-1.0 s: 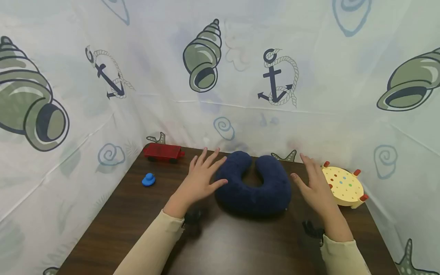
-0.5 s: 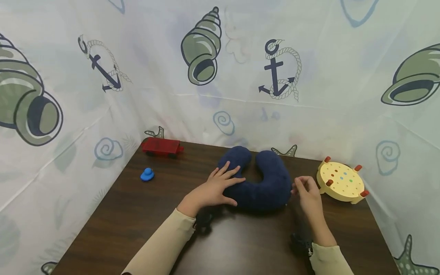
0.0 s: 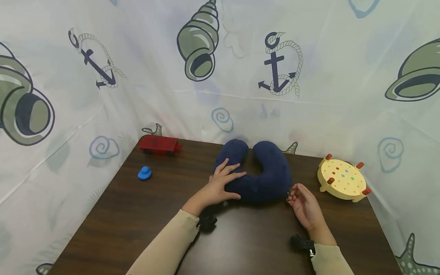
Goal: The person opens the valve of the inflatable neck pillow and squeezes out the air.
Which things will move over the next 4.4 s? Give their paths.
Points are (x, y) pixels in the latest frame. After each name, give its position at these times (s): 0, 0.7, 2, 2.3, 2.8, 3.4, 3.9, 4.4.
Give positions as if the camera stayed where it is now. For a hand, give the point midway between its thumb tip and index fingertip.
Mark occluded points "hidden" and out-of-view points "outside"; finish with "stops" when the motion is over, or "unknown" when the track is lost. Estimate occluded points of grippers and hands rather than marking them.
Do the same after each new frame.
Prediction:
left hand: (237, 186) (236, 182) (234, 178) (231, 175) (228, 173) (227, 172) (231, 175) (232, 177)
right hand: (290, 187) (282, 190) (265, 194) (253, 197) (234, 196) (220, 193) (217, 192) (223, 190)

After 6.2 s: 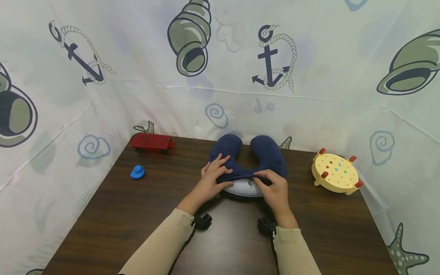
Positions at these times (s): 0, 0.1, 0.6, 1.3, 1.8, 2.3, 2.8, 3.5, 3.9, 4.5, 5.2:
left hand: (227, 179) (227, 178) (225, 176) (223, 179) (225, 179) (221, 180) (225, 169) (224, 172) (224, 170) (220, 163) (220, 165)
right hand: (247, 177) (247, 177) (246, 179) (245, 183) (243, 183) (242, 184) (241, 183) (239, 184) (240, 182) (238, 185) (237, 185)

